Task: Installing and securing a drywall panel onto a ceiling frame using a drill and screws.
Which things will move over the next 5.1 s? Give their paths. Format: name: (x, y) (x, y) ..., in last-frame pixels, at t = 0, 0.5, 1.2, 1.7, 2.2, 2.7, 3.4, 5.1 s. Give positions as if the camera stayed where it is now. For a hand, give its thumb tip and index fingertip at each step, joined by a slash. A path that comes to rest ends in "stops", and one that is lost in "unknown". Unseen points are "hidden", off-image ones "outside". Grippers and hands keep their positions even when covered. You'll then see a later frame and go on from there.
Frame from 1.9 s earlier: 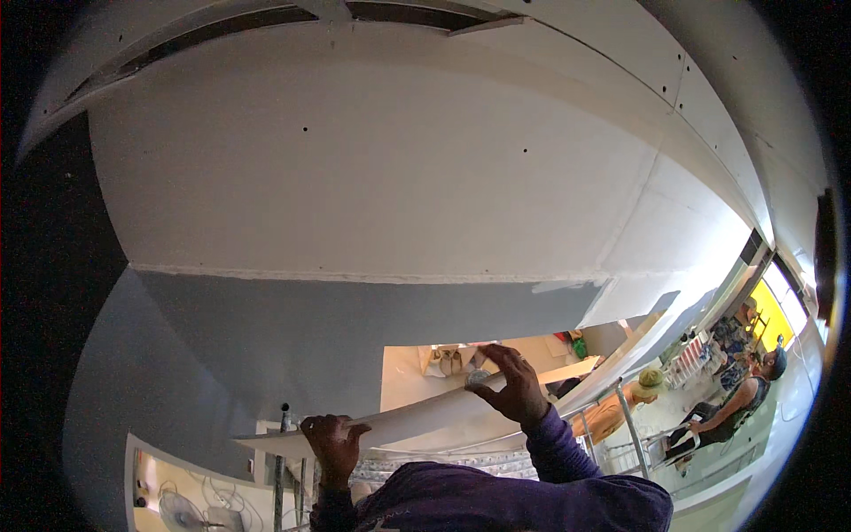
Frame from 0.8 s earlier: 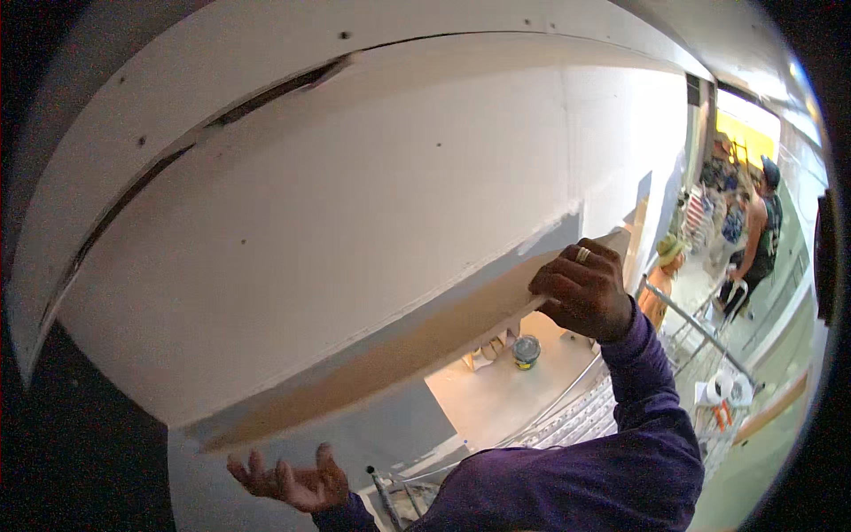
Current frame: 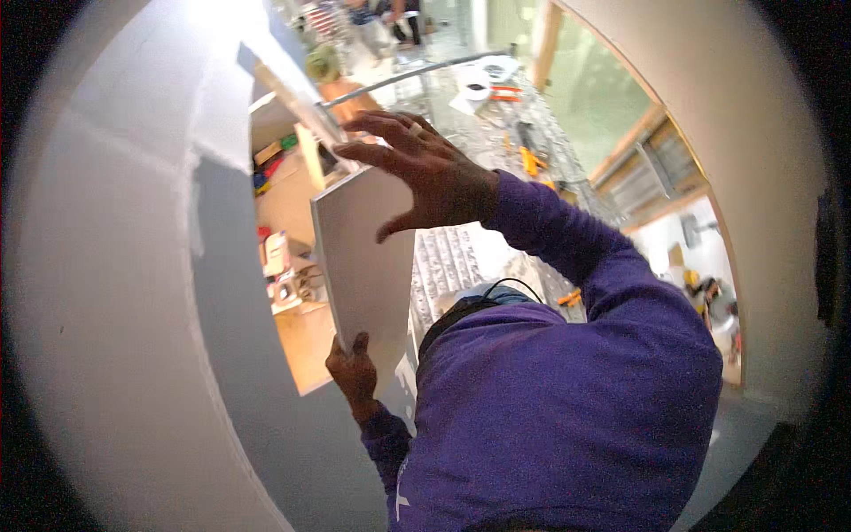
white drywall panel: (366, 266) (464, 227) (549, 159) (542, 143) (538, 157) (533, 147) (533, 147) hidden
orange cordless drill with long bit: (529, 161) (529, 161) (529, 161) (529, 161) (529, 161) (545, 189) (538, 154) (218, 450)
left hand: (364, 329)/(356, 332) (418, 237)/(406, 229) (415, 189)/(413, 180) (412, 118)/(412, 118) (391, 142)/(388, 141) (483, 90)/(479, 93) (477, 97)/(475, 94) unknown
right hand: (383, 238)/(338, 150) (542, 195)/(541, 188) (596, 204)/(589, 208) (522, 155)/(526, 159) (483, 176)/(482, 176) (543, 227)/(561, 229) (498, 206)/(515, 220) (325, 435)/(295, 444)

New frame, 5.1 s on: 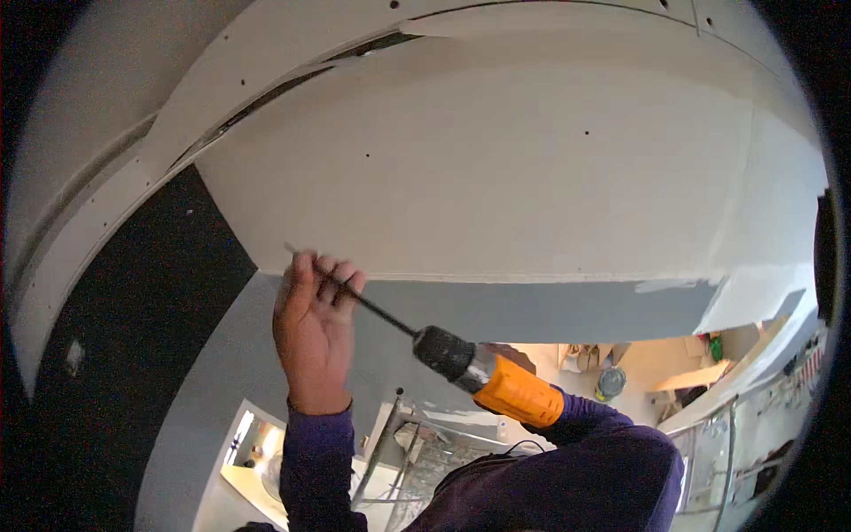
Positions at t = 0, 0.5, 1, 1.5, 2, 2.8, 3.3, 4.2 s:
orange cordless drill with long bit: (503, 384) (549, 329) (522, 299) (526, 292) (519, 291) (523, 290) (515, 291) (504, 272)
black drywall screw: (291, 249) (452, 51) (401, 45) (406, 31) (426, 26) (438, 33) (425, 34) (422, 23)
left hand: (299, 269)/(314, 261) (378, 46)/(367, 12) (382, 36)/(395, 22) (377, 34)/(391, 18) (381, 32)/(392, 23) (376, 32)/(377, 21) (380, 23)/(375, 15) (380, 20)/(373, 9)
right hand: (465, 388)/(466, 358) (493, 309)/(506, 288) (466, 277)/(477, 251) (469, 274)/(478, 248) (464, 270)/(483, 248) (496, 255)/(495, 238) (466, 270)/(485, 241) (473, 227)/(489, 225)

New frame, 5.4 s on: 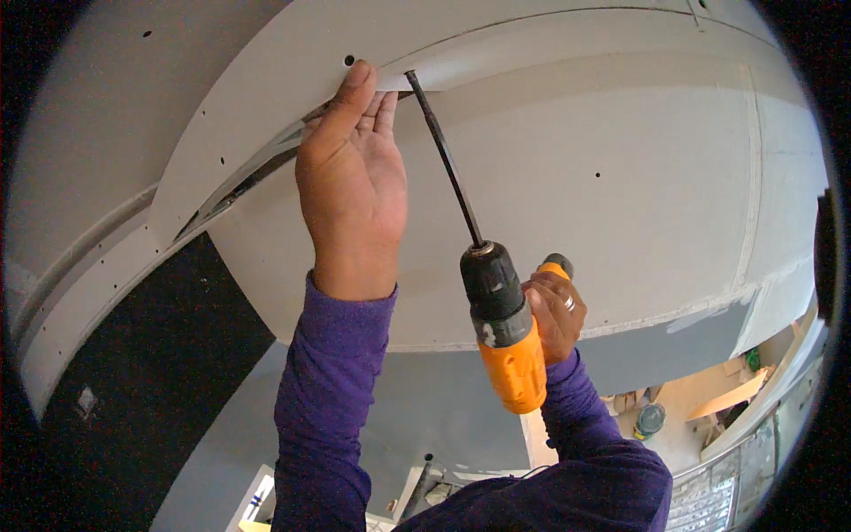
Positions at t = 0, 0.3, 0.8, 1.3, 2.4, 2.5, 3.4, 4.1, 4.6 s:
orange cordless drill with long bit: (508, 346) (498, 343) (518, 379) (467, 412) outside outside outside outside outside
black drywall screw: (408, 72) (404, 71) (391, 68) hidden hidden hidden hidden hidden hidden
left hand: (355, 73)/(352, 68) (352, 75)/(349, 66) (324, 84)/(334, 72) (324, 415)/(330, 405) outside outside unknown
right hand: (506, 304)/(524, 290) (511, 304)/(522, 290) (518, 341)/(527, 323) (449, 383)/(456, 381) outside outside outside outside outside

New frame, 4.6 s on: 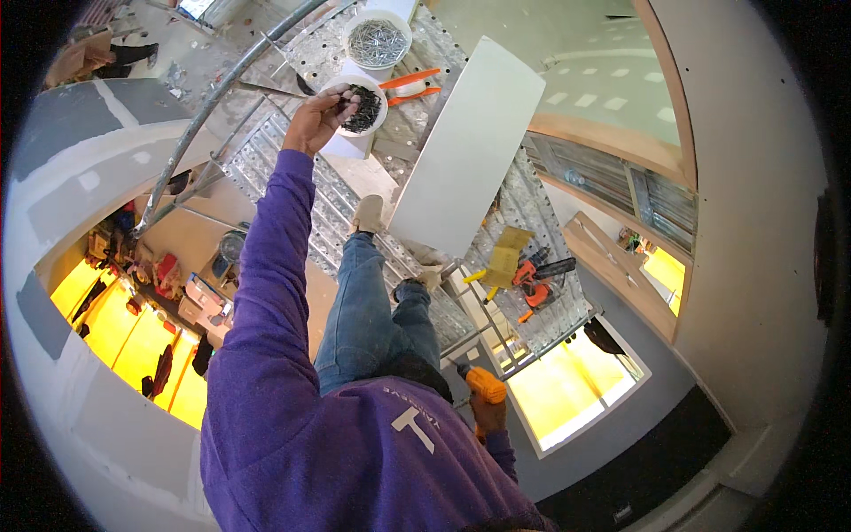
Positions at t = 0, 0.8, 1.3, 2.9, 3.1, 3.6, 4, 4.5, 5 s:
white drywall panel: (468, 146) (468, 146) (461, 148) (598, 401) (598, 421) (573, 377) (579, 403) (581, 422) (590, 437)
orange cordless drill with long bit: (484, 384) (469, 379) (463, 392) (541, 322) stops
left hand: (335, 97)/(346, 90) (346, 88)/(350, 81) (396, 182)/(371, 182) (550, 419)/(544, 413) (541, 439)/(546, 438) (578, 429)/(590, 420) (610, 466)/(612, 463) (602, 485)/(601, 483) (618, 504)/(616, 501)
right hand: (474, 392)/(474, 380) (457, 391)/(463, 381) (451, 402)/(456, 390) (518, 312)/(524, 312) (539, 347)/(515, 321) (573, 429)/(577, 406) (575, 459)/(582, 437) (570, 479)/(580, 456) (574, 483)/(580, 465)

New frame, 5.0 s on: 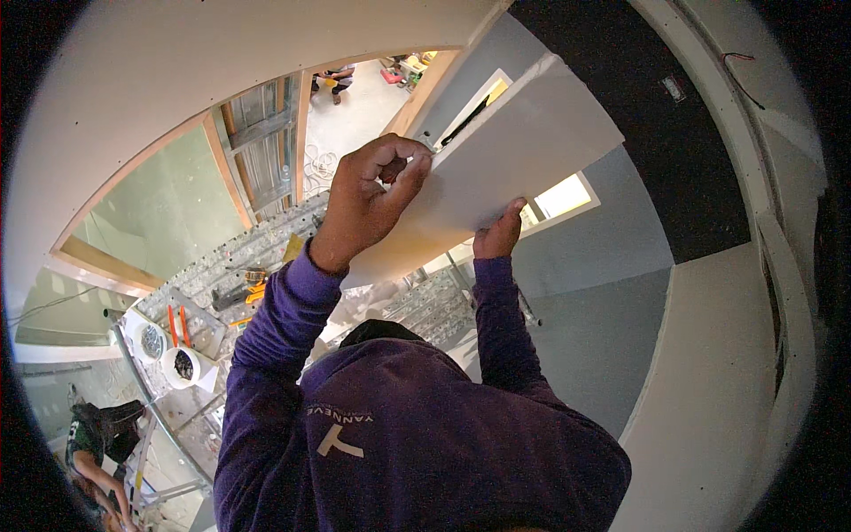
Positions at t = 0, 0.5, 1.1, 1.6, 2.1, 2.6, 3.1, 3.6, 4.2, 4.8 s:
white drywall panel: (485, 170) (496, 167) (500, 164) (544, 172) (556, 185) (546, 179) (539, 183) (542, 183) (537, 177) (548, 195)
left hand: (419, 160)/(421, 165) (421, 154)/(421, 155) (396, 145)/(405, 162) (362, 187)/(357, 194) (352, 209)/(354, 205) (437, 203)/(440, 198) (426, 214)/(426, 206) (435, 215)/(434, 202) (427, 205)/(426, 212) (379, 219)/(376, 220)
right hand: (523, 199)/(502, 189) (532, 211)/(519, 198) (538, 215)/(530, 212) (578, 225)/(566, 219) (599, 231)/(584, 209) (596, 232)/(572, 207) (587, 235)/(570, 210) (592, 236)/(571, 215) (585, 236)/(570, 220) (595, 234)/(580, 212)

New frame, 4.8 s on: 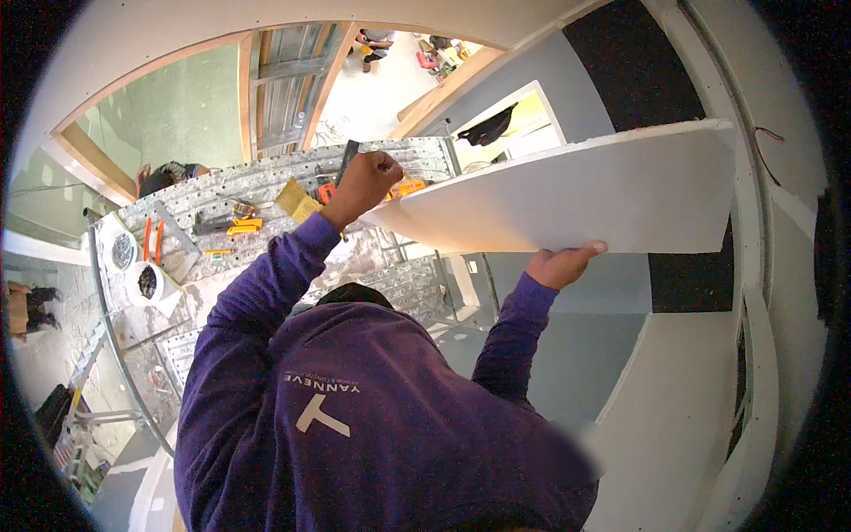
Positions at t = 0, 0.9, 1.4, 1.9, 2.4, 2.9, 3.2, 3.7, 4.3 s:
white drywall panel: (565, 196) (550, 220) (547, 222) (558, 224) (558, 229) (563, 233) (565, 235) (556, 216) (453, 218)
left hand: (398, 172)/(393, 173) (362, 206)/(364, 204) (360, 206)/(358, 204) (363, 199)/(356, 200) (309, 198)/(302, 198) (365, 203)/(370, 197) (367, 219)/(371, 210) (378, 214)/(396, 200) (325, 215)/(320, 193)
right hand: (603, 242)/(589, 222) (612, 262)/(600, 232) (611, 262)/(599, 233) (615, 268)/(603, 237) (626, 272)/(614, 239) (628, 276)/(617, 242) (630, 278)/(618, 245) (619, 257)/(606, 235) (557, 249)/(535, 214)

